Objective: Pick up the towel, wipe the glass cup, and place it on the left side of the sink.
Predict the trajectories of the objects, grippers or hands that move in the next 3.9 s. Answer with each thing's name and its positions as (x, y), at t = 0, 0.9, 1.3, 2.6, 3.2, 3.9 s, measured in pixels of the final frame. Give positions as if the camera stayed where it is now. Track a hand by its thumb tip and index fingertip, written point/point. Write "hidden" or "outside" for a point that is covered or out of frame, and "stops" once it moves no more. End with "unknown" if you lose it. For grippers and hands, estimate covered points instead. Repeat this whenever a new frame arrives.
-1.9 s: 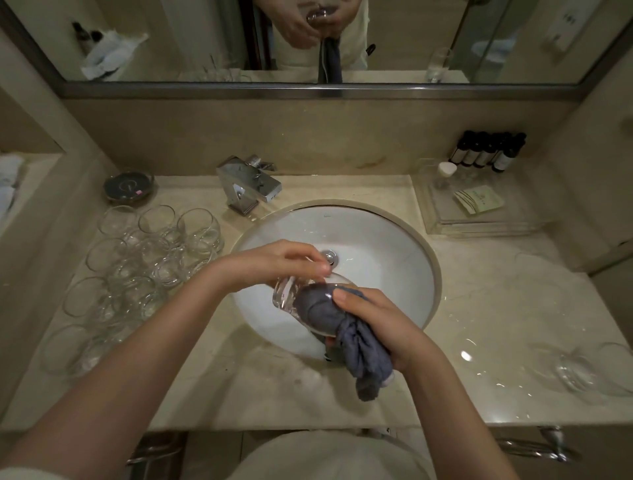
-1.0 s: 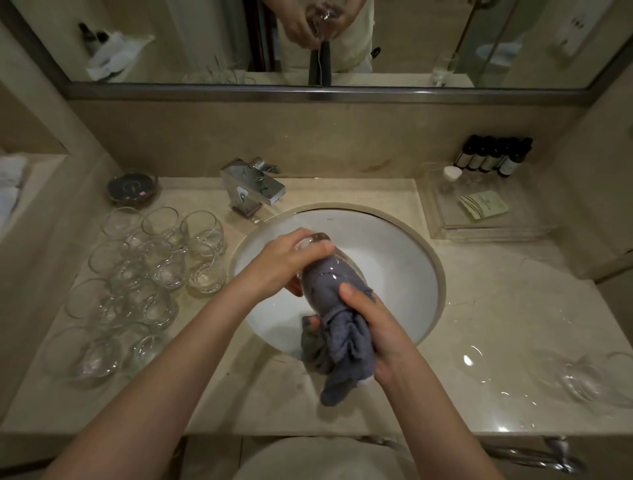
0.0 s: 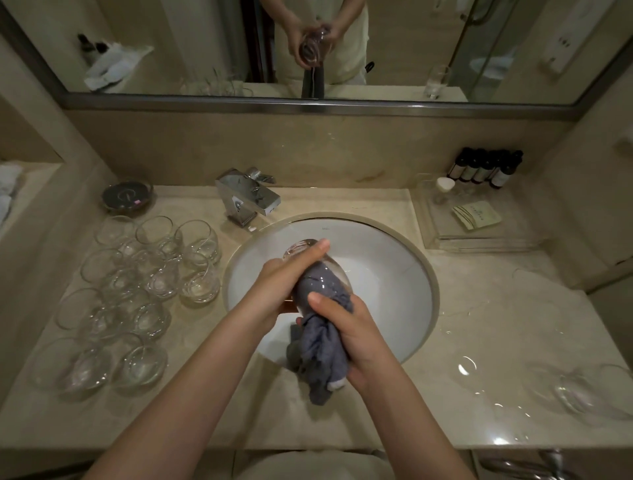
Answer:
blue-gray towel: (322, 336) (326, 341) (330, 336) (316, 343) (300, 353) (298, 346)
clear glass cup: (316, 274) (322, 279) (327, 267) (313, 271) (252, 267) (211, 324)
left hand: (331, 242)/(329, 264) (338, 246)/(336, 267) (326, 247)/(336, 254) (325, 279)/(333, 283) (258, 256)/(258, 260) (222, 318)/(184, 289)
right hand: (307, 297)/(302, 280) (311, 303)/(306, 288) (334, 313)/(306, 295) (328, 319)/(301, 300) (305, 333)/(281, 310) (298, 319)/(280, 303)

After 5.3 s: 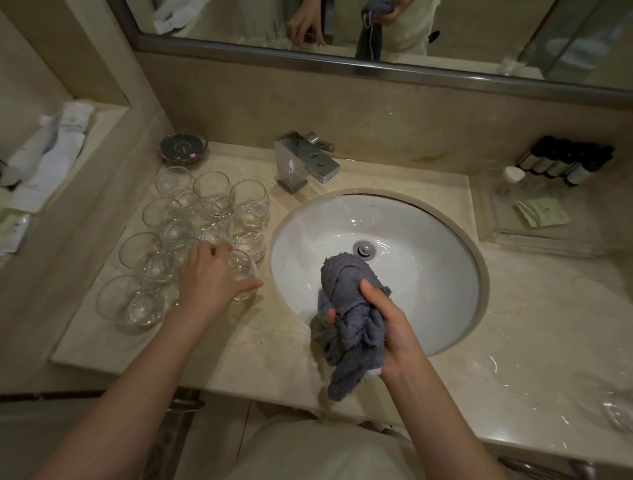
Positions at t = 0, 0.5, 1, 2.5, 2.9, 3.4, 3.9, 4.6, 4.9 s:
blue-gray towel: (351, 322) (395, 335) (471, 383) (540, 388) (512, 331) (451, 306) (443, 306) (439, 307) (437, 307)
clear glass cup: (620, 409) (620, 409) (620, 409) (563, 286) (438, 253) (398, 262) (393, 259) (399, 268) (390, 266)
left hand: (262, 281)/(227, 247) (316, 261)/(297, 235) (577, 310)/(559, 286) outside/(630, 265) (507, 259)/(460, 221) (444, 254)/(432, 252) (453, 254)/(400, 239) (456, 258)/(424, 244) (416, 236)/(397, 247)
right hand: (360, 291)/(335, 279) (413, 301)/(388, 301) (493, 343)/(468, 334) (568, 354)/(546, 348) (549, 298)/(501, 289) (471, 266)/(448, 260) (470, 272)/(443, 259) (472, 269)/(432, 259) (471, 274)/(436, 262)

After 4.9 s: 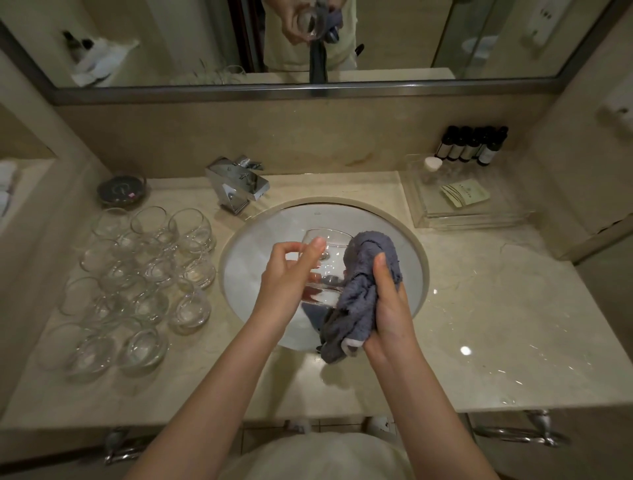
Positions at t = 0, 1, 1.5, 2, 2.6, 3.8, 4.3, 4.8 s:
blue-gray towel: (360, 294) (358, 295) (341, 304) (322, 328) (307, 319) (291, 321) stops
clear glass cup: (325, 265) (317, 274) (299, 274) (301, 275) (288, 252) (262, 256) (251, 260) (252, 254)
left hand: (323, 232)/(315, 246) (309, 247)/(330, 258) (309, 247)/(302, 245) (323, 261)/(316, 249) (294, 234)/(307, 241) (277, 249)/(308, 251) (262, 236)/(303, 251) (264, 251)/(292, 255)
right hand: (377, 258)/(358, 254) (374, 257)/(364, 249) (327, 274)/(320, 256) (323, 292)/(291, 288) (309, 282)/(292, 276) (289, 289)/(264, 275) (307, 280)/(256, 280) (298, 264)/(269, 274)

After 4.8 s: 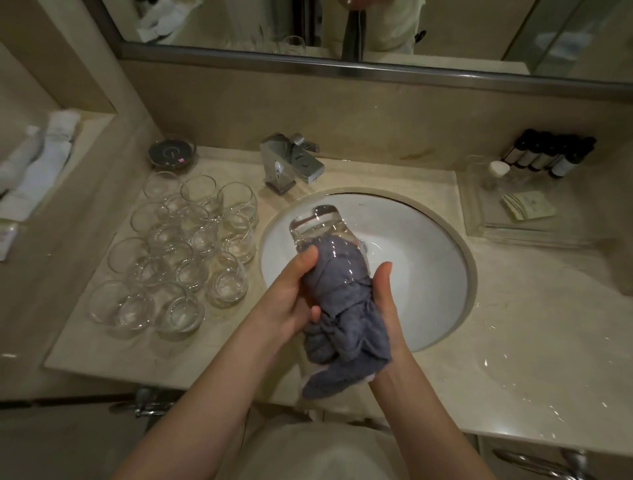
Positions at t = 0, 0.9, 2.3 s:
blue-gray towel: (345, 319) (349, 320) (338, 329)
clear glass cup: (328, 247) (244, 267) (220, 324)
left hand: (332, 244)/(351, 250) (263, 276)/(237, 249) (251, 328)/(218, 296)
right hand: (364, 262)/(328, 267) (357, 271)/(334, 278) (336, 277)/(319, 286)

